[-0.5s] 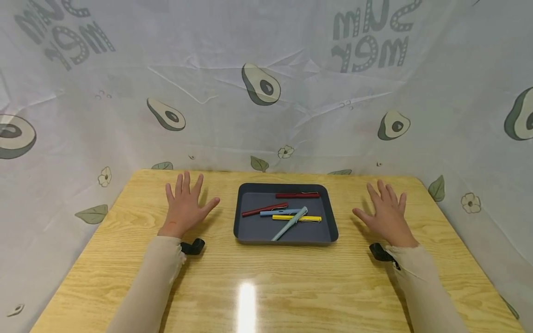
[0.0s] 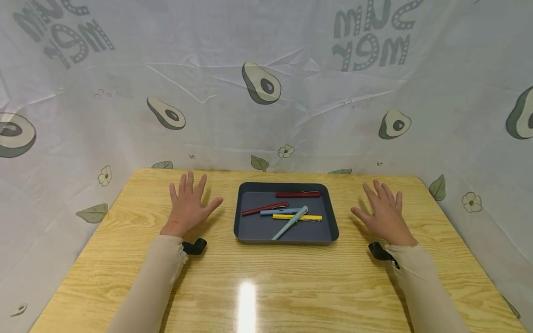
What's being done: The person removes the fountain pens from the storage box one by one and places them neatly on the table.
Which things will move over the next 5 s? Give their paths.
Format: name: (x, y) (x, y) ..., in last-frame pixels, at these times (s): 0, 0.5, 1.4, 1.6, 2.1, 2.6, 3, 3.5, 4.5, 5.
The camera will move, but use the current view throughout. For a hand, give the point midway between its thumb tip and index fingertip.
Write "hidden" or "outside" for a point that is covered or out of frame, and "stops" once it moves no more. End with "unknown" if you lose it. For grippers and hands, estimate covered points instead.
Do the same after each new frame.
pale green fountain pen: (291, 223) (291, 223) (291, 223) (291, 223) (291, 223) (290, 224) (289, 227) (290, 216) (315, 188) (327, 187)
left hand: (218, 188) (227, 189) (242, 200) stops
right hand: (363, 196) (356, 198) (336, 194) (327, 196) (312, 204) (308, 211) (309, 217) (315, 212) (339, 195) (349, 196)

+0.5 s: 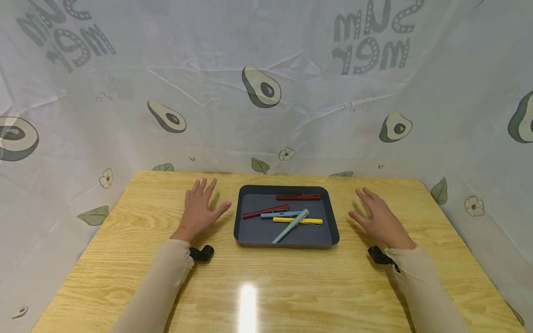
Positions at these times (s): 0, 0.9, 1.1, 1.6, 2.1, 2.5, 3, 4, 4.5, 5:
pale green fountain pen: (291, 226) (291, 226) (291, 226) (291, 226) (290, 227) (289, 230) (290, 219) (316, 191) (327, 189) (338, 191)
left hand: (227, 192) (242, 203) stops
right hand: (357, 201) (336, 197) (327, 199) (312, 207) (308, 214) (310, 220) (315, 215) (339, 198) (350, 199) (359, 202)

